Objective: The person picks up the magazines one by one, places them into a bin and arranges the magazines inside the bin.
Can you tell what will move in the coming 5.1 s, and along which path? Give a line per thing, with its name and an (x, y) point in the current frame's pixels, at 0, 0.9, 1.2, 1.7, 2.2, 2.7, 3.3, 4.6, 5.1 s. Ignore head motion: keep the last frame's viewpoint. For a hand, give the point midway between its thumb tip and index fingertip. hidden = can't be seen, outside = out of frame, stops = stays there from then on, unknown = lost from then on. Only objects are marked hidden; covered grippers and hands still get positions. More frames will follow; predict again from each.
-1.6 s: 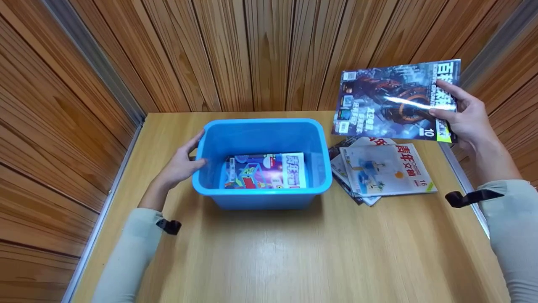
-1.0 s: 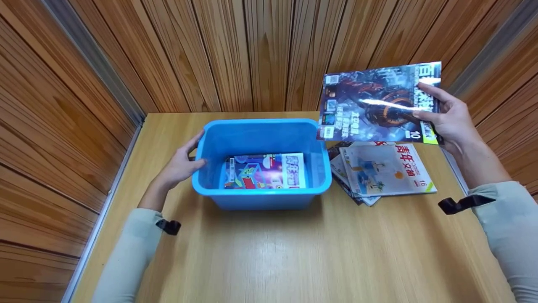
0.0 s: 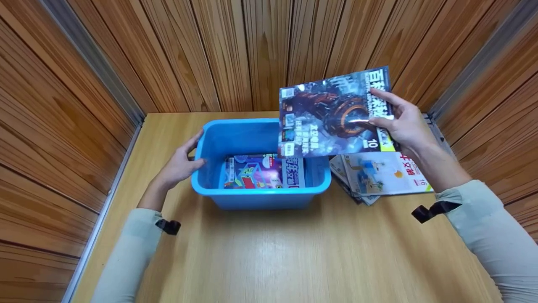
dark magazine with sci-fi cover: (335, 114) (334, 115) (334, 116) (334, 118) (328, 121) (321, 123) (316, 128) (312, 134) (315, 137)
left hand: (207, 144) (234, 128) (244, 119) (261, 109) stops
right hand: (373, 103) (373, 102) (372, 103) (370, 104) (361, 106) (349, 109) (335, 112) (331, 130) (341, 133)

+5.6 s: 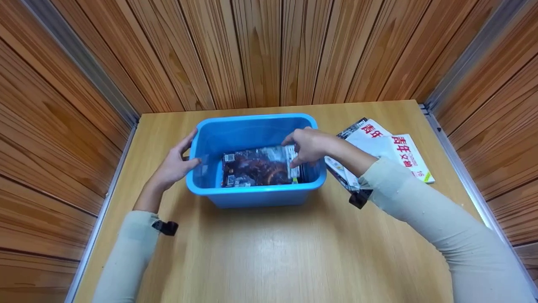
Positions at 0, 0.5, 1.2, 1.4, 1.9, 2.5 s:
right hand: (289, 156) (285, 150) (291, 137) (299, 133) (318, 126) (343, 122)

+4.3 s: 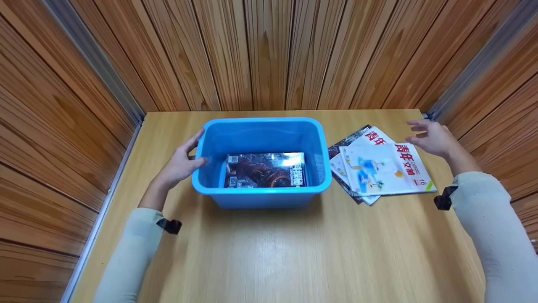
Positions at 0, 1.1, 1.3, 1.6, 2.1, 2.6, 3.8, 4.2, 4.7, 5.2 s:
white magazine with red title: (388, 168) (388, 168) (386, 169) (385, 168) (385, 168) (385, 168) (375, 165) (374, 167) (372, 165) (367, 168)
right hand: (411, 132) (408, 149) (407, 153) (407, 156) (406, 159) (408, 158) (404, 155) (404, 155) (395, 153) (391, 159)

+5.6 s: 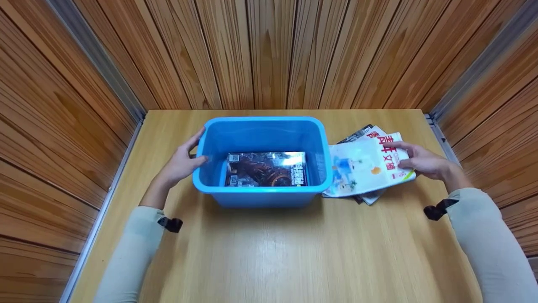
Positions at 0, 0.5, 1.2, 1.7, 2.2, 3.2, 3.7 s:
white magazine with red title: (367, 166) (363, 166) (357, 160) (356, 161) (363, 152) (374, 141) (380, 128)
right hand: (394, 154) (393, 156) (388, 152) (387, 150) (393, 145) (412, 134) (420, 124)

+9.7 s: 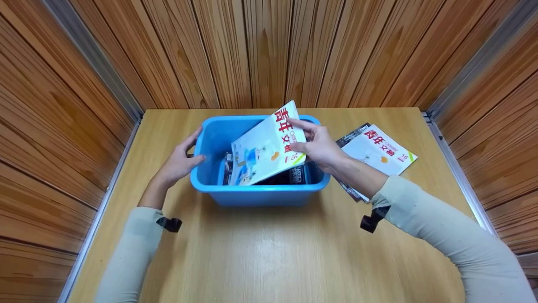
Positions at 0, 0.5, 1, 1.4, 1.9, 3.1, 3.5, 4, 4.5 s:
white magazine with red title: (266, 149) (259, 153) (253, 156) (255, 159) (259, 161) (263, 171) stops
right hand: (293, 131) (280, 136) (270, 143) (275, 148) (282, 156) (280, 161) (284, 156) (295, 147) (311, 139)

